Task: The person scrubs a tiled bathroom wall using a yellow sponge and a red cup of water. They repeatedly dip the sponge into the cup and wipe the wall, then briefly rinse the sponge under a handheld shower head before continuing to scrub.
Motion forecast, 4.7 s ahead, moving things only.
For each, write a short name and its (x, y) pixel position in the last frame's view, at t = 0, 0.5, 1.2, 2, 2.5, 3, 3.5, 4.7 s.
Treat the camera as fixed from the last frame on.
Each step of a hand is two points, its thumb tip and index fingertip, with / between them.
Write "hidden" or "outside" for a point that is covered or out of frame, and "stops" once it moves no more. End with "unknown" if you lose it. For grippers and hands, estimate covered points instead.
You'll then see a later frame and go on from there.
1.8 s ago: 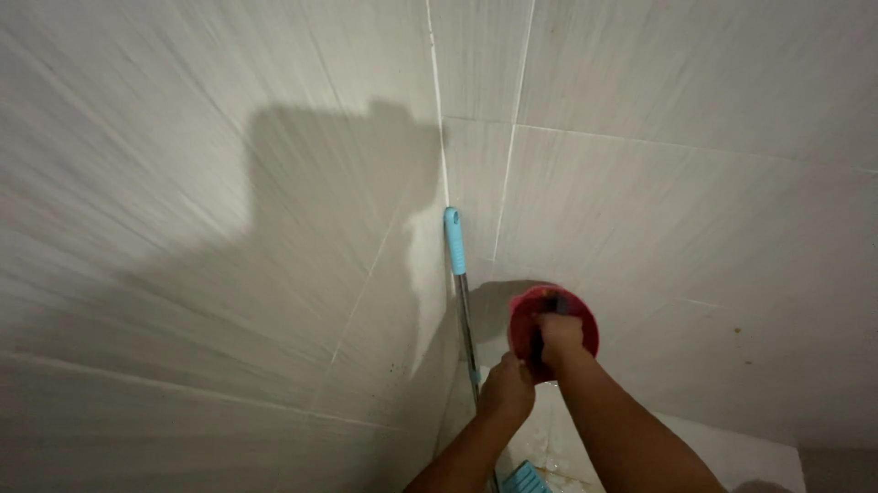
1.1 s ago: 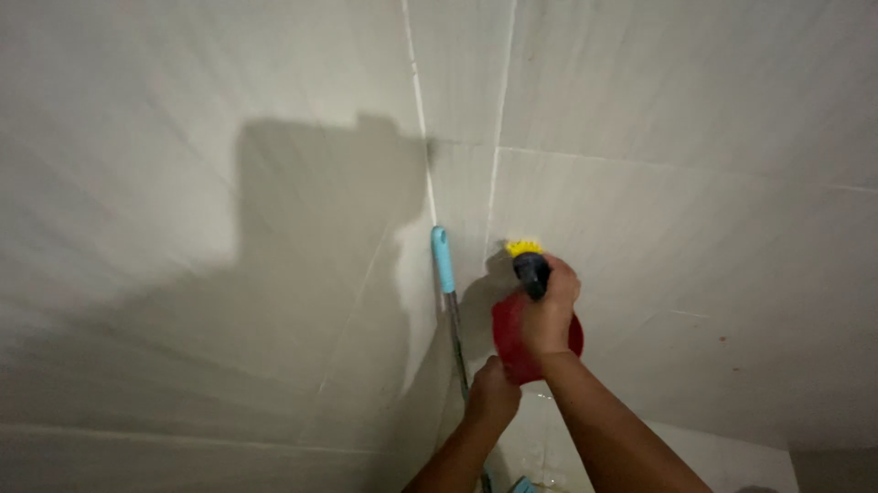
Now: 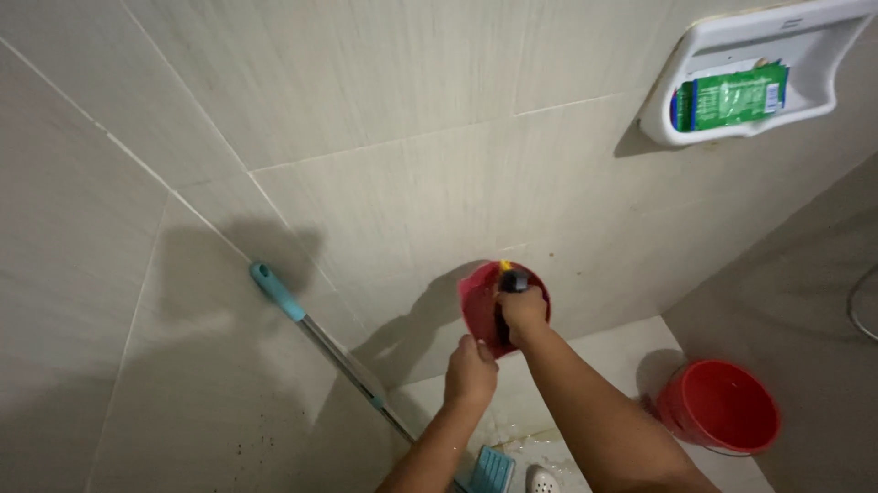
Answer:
red plastic water dipper: (497, 307) (500, 286) (529, 285) (656, 345) (696, 362) (741, 349) (756, 334) (839, 356)
black scrub brush with yellow bristles: (509, 290) (527, 168) (560, 181) (637, 337) (683, 358) (724, 350) (730, 345) (829, 370)
left hand: (483, 341)/(478, 350) (496, 330)/(502, 331) (509, 315)/(515, 326) (627, 369)/(616, 376) (674, 387)/(660, 392) (714, 372)/(697, 374) (729, 349)/(712, 352) (802, 351)/(782, 354)
right hand: (493, 297)/(512, 293) (500, 183)/(530, 158) (547, 186)/(576, 167) (633, 332)/(640, 326) (678, 357)/(683, 346) (730, 341)/(727, 343) (743, 340)/(736, 344) (821, 371)/(827, 369)

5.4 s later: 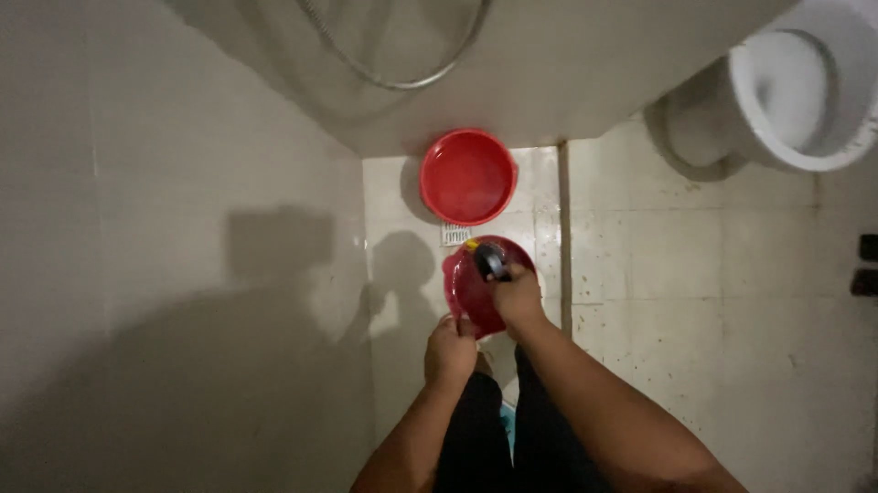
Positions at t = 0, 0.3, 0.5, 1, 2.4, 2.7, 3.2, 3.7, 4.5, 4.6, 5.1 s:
red plastic water dipper: (483, 283) (451, 282) (438, 265) (431, 215) (424, 222) (426, 229) (439, 218) (464, 189) (478, 146) (480, 137) (477, 138)
black scrub brush with yellow bristles: (487, 259) (453, 261) (436, 247) (432, 208) (430, 229) (424, 216) (445, 204) (468, 166) (468, 146) (468, 137) (472, 136)
left hand: (465, 313)/(466, 323) (435, 308)/(442, 322) (426, 290)/(433, 303) (434, 246)/(437, 252) (432, 242)/(434, 245) (437, 246)/(442, 252) (434, 239)/(436, 242) (453, 226)/(451, 225) (448, 198)/(449, 201) (447, 188)/(446, 186) (448, 194)/(446, 191)
right hand: (487, 277)/(490, 267) (462, 279)/(461, 265) (445, 269)/(445, 248) (449, 226)/(442, 204) (435, 238)/(440, 236) (430, 224)/(434, 215) (445, 213)/(448, 190) (468, 185)/(460, 163) outside outside outside

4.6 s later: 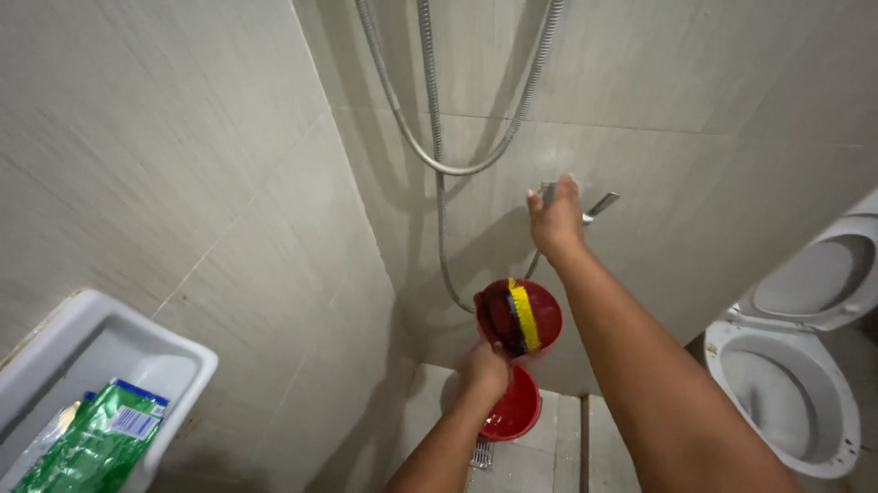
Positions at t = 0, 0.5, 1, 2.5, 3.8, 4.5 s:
red plastic water dipper: (520, 318) (517, 311) (518, 314) (512, 320) (381, 443) outside
black scrub brush with yellow bristles: (513, 316) (514, 310) (515, 312) (510, 318) (384, 420) outside
chrome faucet lever: (599, 207) (619, 194) (621, 185) (627, 194) hidden hidden
left hand: (497, 341)/(496, 344) (497, 335)/(496, 339) (498, 337)/(499, 346) (489, 345)/(492, 354) (368, 491)/outside outside
right hand: (534, 192)/(570, 175) (568, 184)/(574, 167) (585, 179)/(589, 176) (589, 189)/(586, 193) (369, 418)/(370, 407) outside/(294, 478)

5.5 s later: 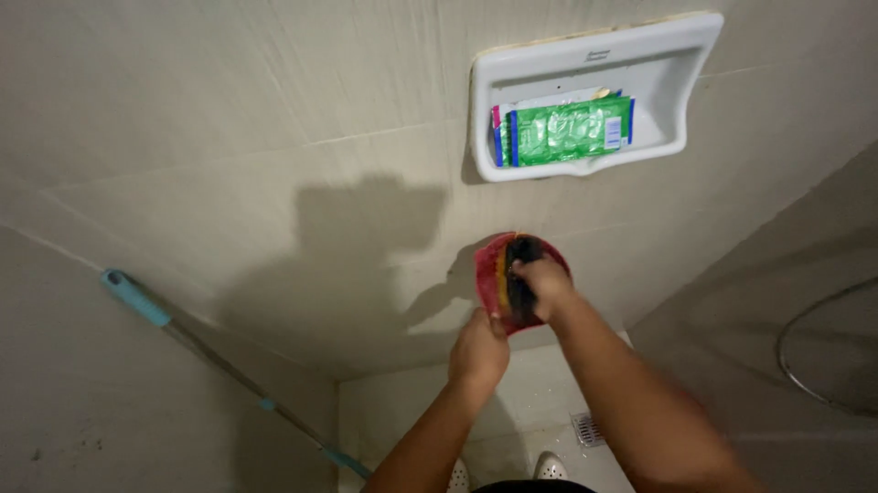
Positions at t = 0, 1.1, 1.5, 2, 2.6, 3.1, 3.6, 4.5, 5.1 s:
red plastic water dipper: (519, 281) (549, 276) (557, 266) (567, 268) (559, 264) (554, 266) (568, 270) (567, 264) (550, 276)
black scrub brush with yellow bristles: (519, 277) (601, 201) (610, 200) (560, 278) (608, 198) (574, 201) (548, 243) (615, 196) (584, 218)
left hand: (495, 312)/(495, 323) (527, 304)/(524, 314) (535, 295)/(530, 306) (541, 298)/(533, 301) (540, 290)/(533, 298) (543, 289)/(538, 297) (536, 291)/(530, 297) (540, 299)/(534, 301) (525, 309)/(520, 314)
right hand: (513, 268)/(521, 256) (597, 187)/(607, 178) (607, 188)/(607, 184) (557, 258)/(556, 262) (600, 190)/(613, 182) (587, 187)/(599, 178) (561, 226)/(557, 223) (614, 193)/(635, 180) (597, 209)/(599, 208)

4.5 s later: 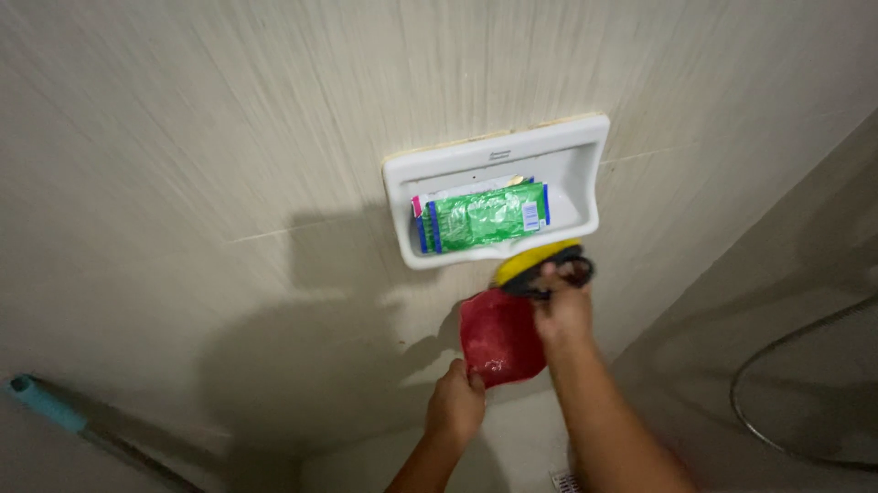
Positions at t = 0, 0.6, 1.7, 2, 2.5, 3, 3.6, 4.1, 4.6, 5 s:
red plastic water dipper: (502, 336) (487, 347) (360, 374) (370, 381) (364, 369) (353, 390) (322, 383) (340, 380) (368, 370) (341, 383)
black scrub brush with yellow bristles: (543, 267) (522, 285) (354, 279) (366, 276) (389, 347) (357, 349) (302, 288) (346, 331) (382, 357) (294, 282)
left hand: (476, 373)/(472, 374) (463, 383)/(459, 388) (354, 421)/(352, 420) (356, 424)/(354, 424) (355, 415)/(353, 408) (339, 423)/(338, 422) (318, 424)/(323, 430) (336, 416)/(337, 421) (352, 421)/(347, 419) (333, 424)/(334, 429)
right hand: (541, 264)/(561, 250) (532, 277)/(536, 275) (346, 285)/(379, 257) (357, 279)/(397, 255) (379, 338)/(405, 324) (351, 331)/(357, 328) (291, 300)/(318, 270) (337, 333)/(355, 310) (379, 337)/(389, 345) (278, 296)/(307, 259)

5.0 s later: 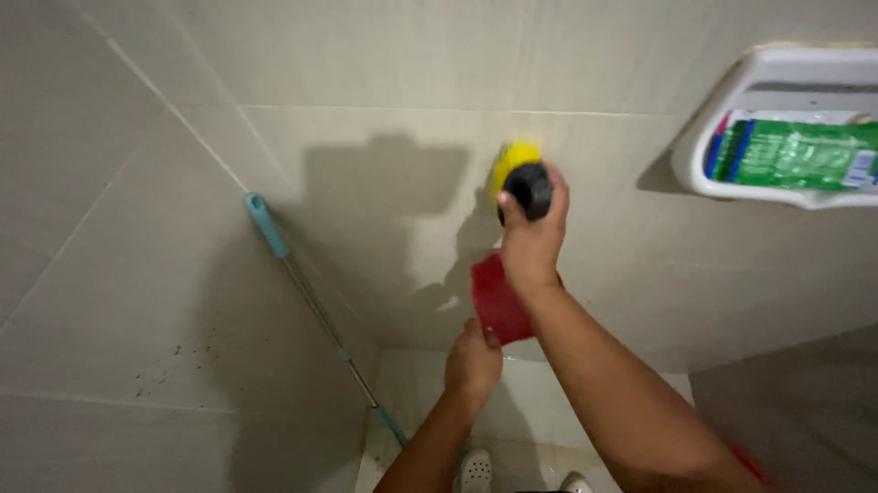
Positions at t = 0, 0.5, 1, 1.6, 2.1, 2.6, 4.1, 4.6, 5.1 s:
red plastic water dipper: (502, 297) (472, 291) (457, 297) (403, 300) (400, 311) (389, 316) (386, 327) (488, 352) (549, 372)
black scrub brush with yellow bristles: (521, 183) (482, 200) (469, 283) (394, 167) (380, 183) (405, 297) (386, 262) (486, 316) (549, 363)
left hand: (489, 331)/(484, 336) (458, 327)/(457, 336) (442, 343)/(438, 345) (397, 345)/(395, 350) (396, 352)/(393, 355) (384, 360)/(379, 355) (384, 357)/(378, 370) (468, 377)/(464, 390) (519, 393)/(509, 406)
right hand: (502, 193)/(542, 164) (467, 215)/(493, 184) (452, 282)/(480, 279) (377, 186)/(410, 145) (365, 205)/(394, 163) (392, 300)/(399, 281) (386, 277)/(396, 245) (476, 331)/(486, 312) (541, 361)/(555, 354)

